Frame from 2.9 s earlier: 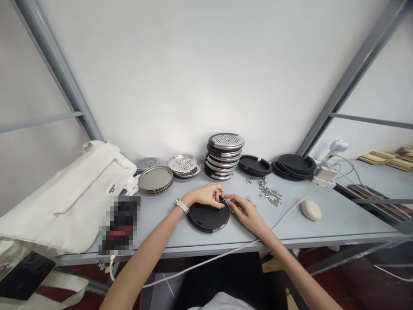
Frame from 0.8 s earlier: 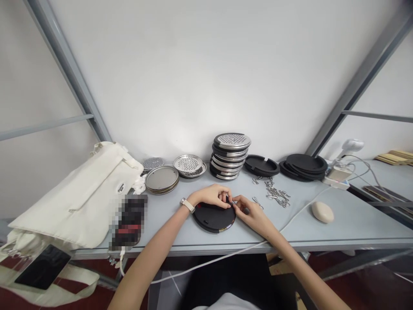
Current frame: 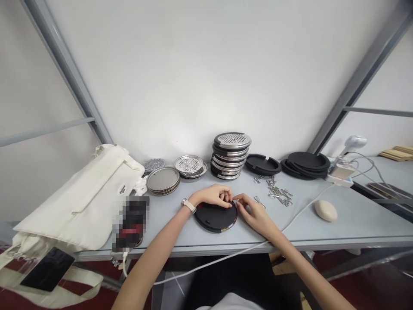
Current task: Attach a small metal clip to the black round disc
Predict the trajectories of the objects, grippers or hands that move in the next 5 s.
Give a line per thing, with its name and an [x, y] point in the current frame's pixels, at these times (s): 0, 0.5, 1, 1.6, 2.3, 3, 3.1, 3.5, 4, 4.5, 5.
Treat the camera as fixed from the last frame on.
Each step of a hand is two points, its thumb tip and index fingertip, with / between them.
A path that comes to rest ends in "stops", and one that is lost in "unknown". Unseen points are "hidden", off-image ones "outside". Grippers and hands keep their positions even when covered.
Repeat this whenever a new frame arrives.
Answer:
right hand: [238, 203]/[233, 201] [238, 203]/[233, 205] [237, 203]/[236, 203] [237, 202]/[239, 210] [236, 203]/[239, 212] [236, 204]/[236, 212] [236, 204]/[237, 212] [235, 204]/[239, 214] [236, 204]/[240, 214] stops

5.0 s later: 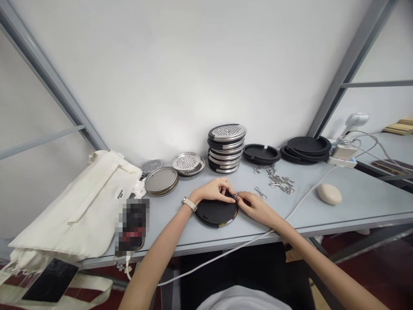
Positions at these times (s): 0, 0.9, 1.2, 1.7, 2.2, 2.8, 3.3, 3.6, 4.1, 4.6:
left hand: [236, 203]/[234, 197] [232, 201]/[235, 191] [231, 200]/[235, 192] [232, 200]/[232, 195] [233, 201]/[232, 195] [232, 201]/[232, 196] [233, 201]/[233, 196] [233, 201]/[233, 196] [230, 198]/[232, 195] [230, 198]/[234, 191]

